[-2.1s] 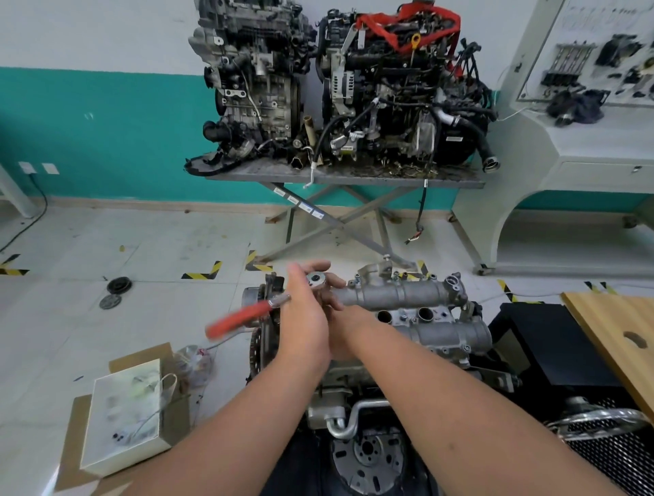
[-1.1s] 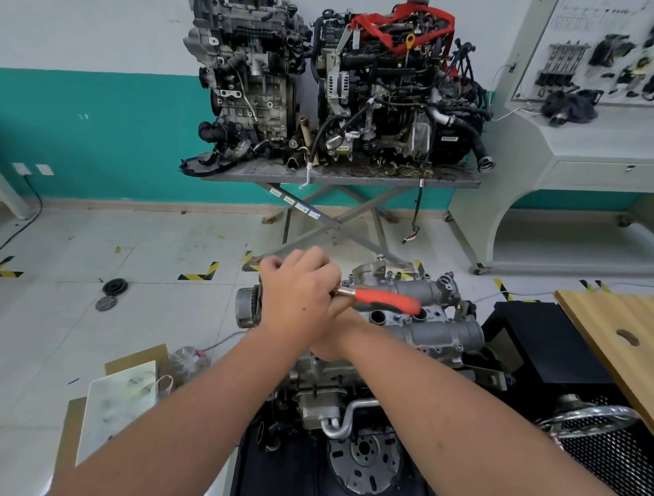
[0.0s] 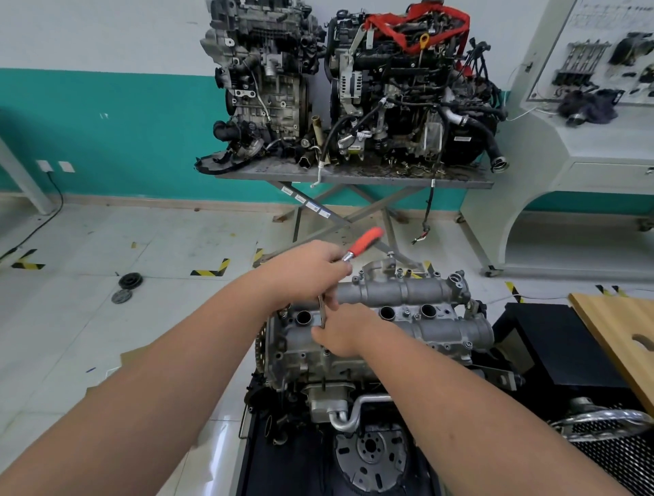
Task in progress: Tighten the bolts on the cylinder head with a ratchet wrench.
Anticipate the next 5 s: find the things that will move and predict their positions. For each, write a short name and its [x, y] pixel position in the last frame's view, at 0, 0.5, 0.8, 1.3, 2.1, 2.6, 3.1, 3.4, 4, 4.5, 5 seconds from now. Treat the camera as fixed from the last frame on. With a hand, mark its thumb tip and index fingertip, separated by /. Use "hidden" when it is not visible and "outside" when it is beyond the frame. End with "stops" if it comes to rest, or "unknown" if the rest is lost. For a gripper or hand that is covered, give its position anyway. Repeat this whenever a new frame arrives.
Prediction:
red-handled ratchet wrench with extension: [347, 257] [324, 308] [288, 262] [332, 249] [280, 284] [307, 251] [358, 308] [296, 301] [348, 255] [355, 293] [284, 272]
left hand: [350, 263]/[350, 274] [345, 268]/[353, 273] [307, 248]/[332, 261] [335, 256]/[338, 267] [309, 253]/[334, 266] [319, 257]/[329, 265] [374, 298]/[339, 290] [324, 261]/[353, 265] [346, 265]/[344, 279] [364, 267]/[333, 282] [312, 252]/[330, 267]
right hand: [317, 327]/[326, 324] [328, 323]/[325, 327] [323, 321]/[326, 328] [319, 327]/[325, 326] [328, 322]/[329, 331] [318, 328]/[329, 332] [343, 327]/[339, 338] [325, 326]/[327, 332] [320, 330]/[332, 334] [323, 318]/[320, 316] [321, 322]/[329, 327]

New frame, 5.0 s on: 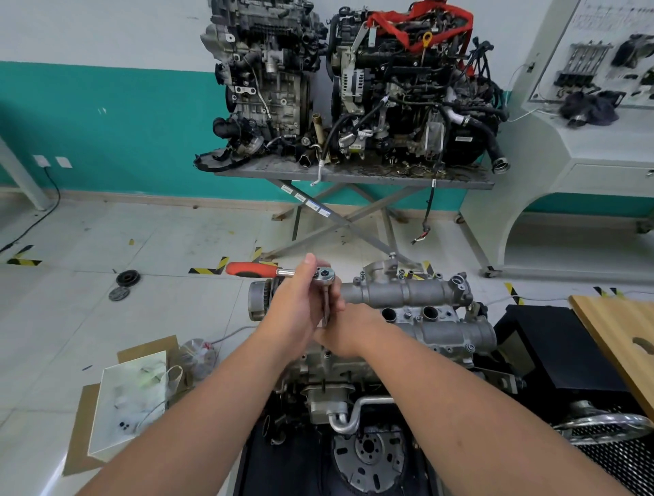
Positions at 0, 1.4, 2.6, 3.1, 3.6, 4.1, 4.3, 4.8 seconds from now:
red-handled ratchet wrench with extension: [285, 273] [282, 290] [359, 289] [303, 250] [325, 253] [321, 252] [320, 231] [349, 224]
left hand: [314, 253]/[333, 268] [310, 251]/[337, 267] [365, 288]/[337, 285] [314, 242]/[333, 268] [345, 254]/[344, 278] [338, 256]/[340, 278] [342, 234]/[342, 258] [370, 227]/[376, 246]
right hand: [323, 323]/[330, 329] [330, 323]/[332, 330] [322, 322]/[323, 329] [322, 324]/[332, 333] [321, 342]/[330, 340] [326, 344]/[332, 347] [325, 325]/[333, 327] [358, 317]/[364, 321]

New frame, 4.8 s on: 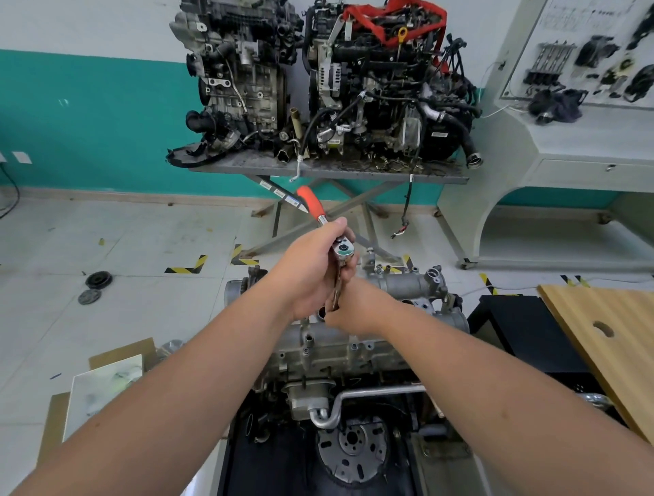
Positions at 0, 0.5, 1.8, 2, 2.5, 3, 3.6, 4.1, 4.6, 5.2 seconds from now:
red-handled ratchet wrench with extension: [324, 221] [385, 189] [359, 181] [359, 181] [364, 182] [375, 178] [411, 220] [401, 184] [420, 204] [358, 215]
left hand: [344, 223]/[350, 242] [405, 179]/[413, 203] [380, 169]/[393, 186] [381, 170]/[393, 187] [391, 188]/[400, 186] [398, 186]/[405, 187] [430, 209]/[409, 205] [404, 173]/[420, 202] [380, 264]/[377, 263] [387, 248]/[375, 254]
right hand: [335, 313]/[341, 317] [396, 269]/[398, 269] [373, 244]/[380, 252] [374, 244]/[381, 251] [376, 245]/[381, 250] [378, 247]/[387, 255] [379, 244]/[379, 253] [391, 172]/[389, 192] [406, 178]/[383, 189] [379, 199]/[376, 190]

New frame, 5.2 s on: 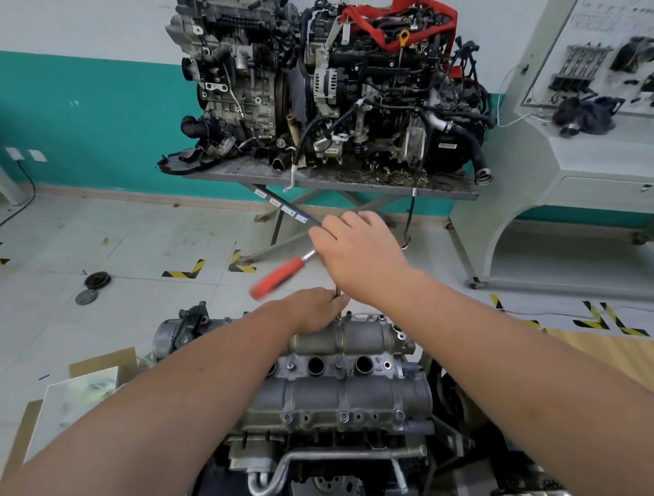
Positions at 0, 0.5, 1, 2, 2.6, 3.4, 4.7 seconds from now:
red-handled ratchet wrench with extension: [309, 257] [378, 232] [298, 259] [322, 262] [353, 222] [320, 229] [383, 250]
left hand: [345, 294]/[337, 295] [346, 303]/[335, 315] [335, 299]/[338, 301] [343, 299]/[346, 301] [341, 305]/[349, 308] stops
right hand: [322, 246]/[322, 233] [340, 231]/[348, 227] [314, 250]/[307, 237] [334, 255]/[318, 235] [334, 230]/[333, 230] [326, 226]/[337, 242] [340, 236]/[349, 240]

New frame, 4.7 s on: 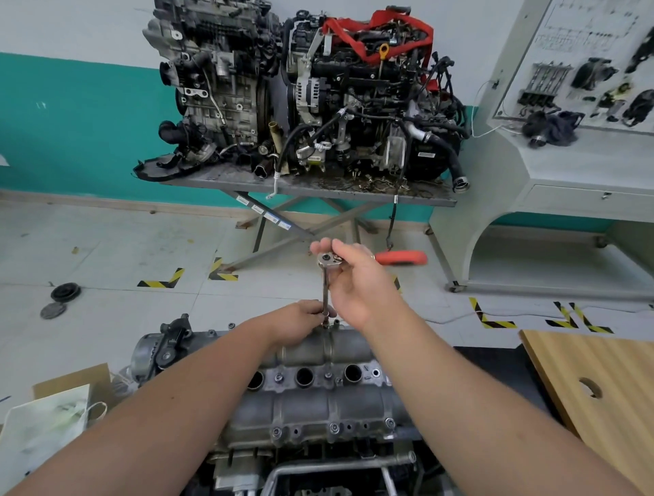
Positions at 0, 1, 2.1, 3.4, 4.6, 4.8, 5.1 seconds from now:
red-handled ratchet wrench with extension: [370, 258] [357, 247] [324, 232] [333, 234] [326, 235] [359, 242] [373, 260]
right hand: [328, 245]/[338, 249] [325, 251]/[329, 251] [325, 243]/[321, 250] [318, 243]/[321, 247] [323, 239]/[320, 255] [327, 243]/[341, 244] [343, 230]/[341, 217]

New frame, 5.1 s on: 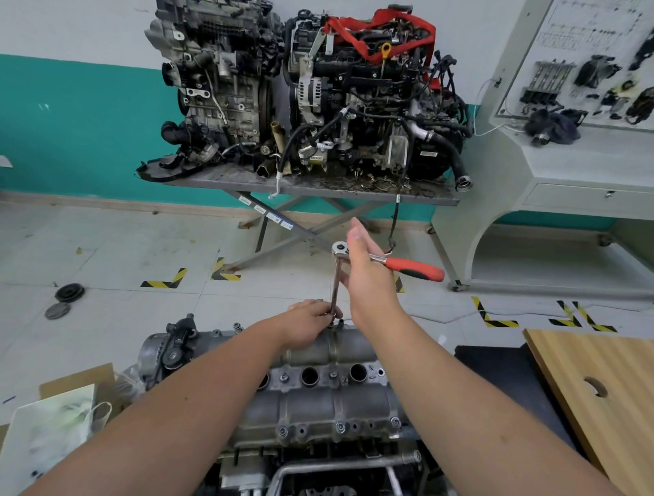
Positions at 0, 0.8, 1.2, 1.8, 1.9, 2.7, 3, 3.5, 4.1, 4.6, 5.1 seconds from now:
red-handled ratchet wrench with extension: [378, 260] [334, 230] [381, 262] [303, 255] [306, 245] [334, 281] [306, 251] [379, 254] [320, 277] [331, 234] [349, 270]
left hand: [329, 313]/[340, 319] [330, 314]/[341, 316] [330, 314]/[339, 321] [329, 313]/[338, 314] [328, 314]/[340, 316] [329, 316]/[334, 308] [328, 315]/[340, 317] [330, 317]/[341, 323] [331, 315]/[336, 320] [328, 315]/[341, 315] [328, 316]/[333, 319]
right hand: [349, 230]/[346, 217] [335, 235]/[329, 247] [353, 232]/[347, 223] [303, 254]/[311, 230] [315, 241]/[321, 241] [339, 268]/[321, 249] [312, 249]/[318, 236] [337, 243]/[351, 246] [337, 266]/[317, 244] [331, 241]/[326, 255] [327, 247]/[332, 228]

